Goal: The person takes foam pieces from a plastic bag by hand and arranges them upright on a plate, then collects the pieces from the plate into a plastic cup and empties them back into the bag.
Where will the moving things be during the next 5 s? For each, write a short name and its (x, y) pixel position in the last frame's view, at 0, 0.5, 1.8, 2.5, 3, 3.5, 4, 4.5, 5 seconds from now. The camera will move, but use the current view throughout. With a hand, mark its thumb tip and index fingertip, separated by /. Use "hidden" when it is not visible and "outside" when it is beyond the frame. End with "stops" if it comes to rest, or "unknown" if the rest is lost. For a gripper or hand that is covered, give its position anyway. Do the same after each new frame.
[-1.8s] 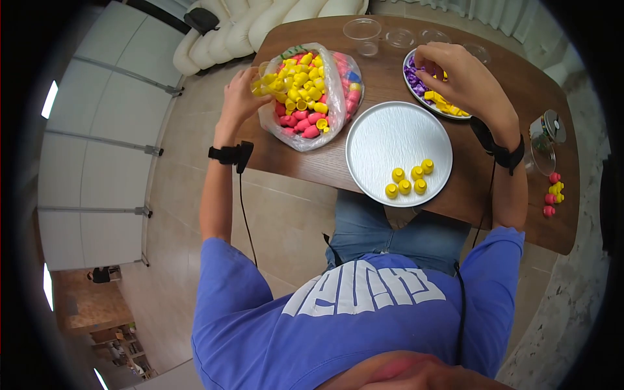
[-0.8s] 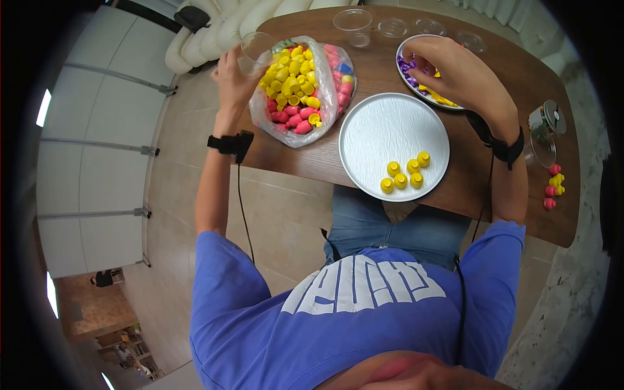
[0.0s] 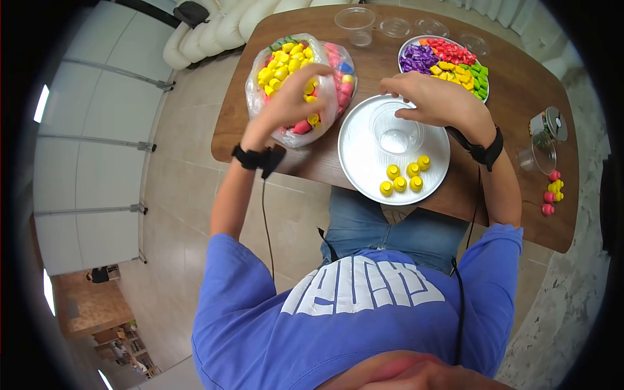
clear plastic cup: (395, 130) (395, 130) (395, 130) (395, 130) (395, 130) (395, 130) (395, 130) (387, 119) (405, 112)
yellow foam piece: (423, 163) (423, 163) (423, 163) (423, 166) (385, 135) (395, 135) (383, 135) (365, 137) (365, 137)
yellow foam piece: (393, 172) (393, 172) (393, 172) (385, 176) (358, 158) (375, 137) (382, 135) (359, 145) (359, 145)
left hand: (329, 102)/(332, 72) (287, 75)/(296, 56) (298, 85)/(298, 74) (382, 178)/(389, 168) (360, 154)/(360, 142) (390, 123)/(386, 111) (386, 125)/(390, 118) (365, 122)/(366, 100) (389, 130)/(385, 84)
right hand: (402, 112)/(389, 92) (407, 107)/(397, 84) (435, 117)/(436, 105) (433, 168)/(435, 159) (400, 129)/(400, 120) (402, 123)/(404, 114) (400, 121)/(403, 108) (416, 154)/(418, 145) (413, 167)/(415, 159)

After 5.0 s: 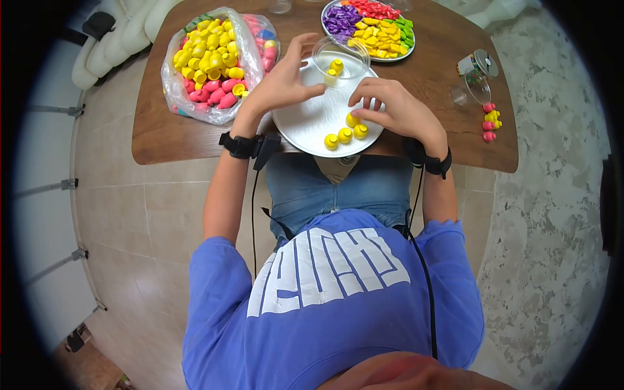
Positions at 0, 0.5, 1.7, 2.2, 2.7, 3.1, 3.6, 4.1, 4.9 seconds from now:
clear plastic cup: (340, 61) (323, 63) (315, 77) stops
yellow foam piece: (353, 119) (363, 98) (321, 90) (321, 90) (321, 90) (321, 90) (321, 90) (321, 90) hidden
yellow foam piece: (360, 132) (360, 132) (360, 131) (332, 78) (311, 73) stops
yellow foam piece: (331, 141) (331, 141) (331, 141) (331, 142) (322, 139) (310, 105) (308, 83) stops
yellow foam piece: (345, 136) (345, 136) (345, 136) (345, 136) (345, 136) (345, 136) (345, 134) (349, 121) (322, 83)
left hand: (325, 82)/(316, 38) (326, 90)/(310, 40) (310, 114)/(287, 65) (335, 150)/(331, 137) (326, 146)/(322, 138) (307, 114)/(303, 99) (311, 82)/(306, 74) (308, 79)/(305, 68) (282, 86)/(272, 70)
right hand: (358, 113)/(359, 105) (374, 97)/(372, 85) (365, 132)/(364, 118) (341, 80)/(340, 67) (314, 73)/(315, 57) (335, 72)/(337, 57) (350, 140)/(350, 127) (356, 126)/(358, 116) (324, 80)/(327, 67)

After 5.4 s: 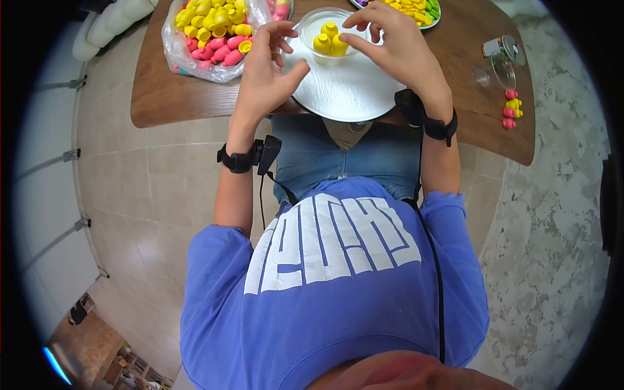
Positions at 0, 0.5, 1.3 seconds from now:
clear plastic cup: (329, 36) (332, 36) (169, 16)
left hand: (302, 60)/(293, 25) (338, 62)/(309, 16) (178, 29)/(156, 8)
right hand: (345, 39)/(349, 27) (380, 87)/(380, 82) (409, 83)/(410, 82)

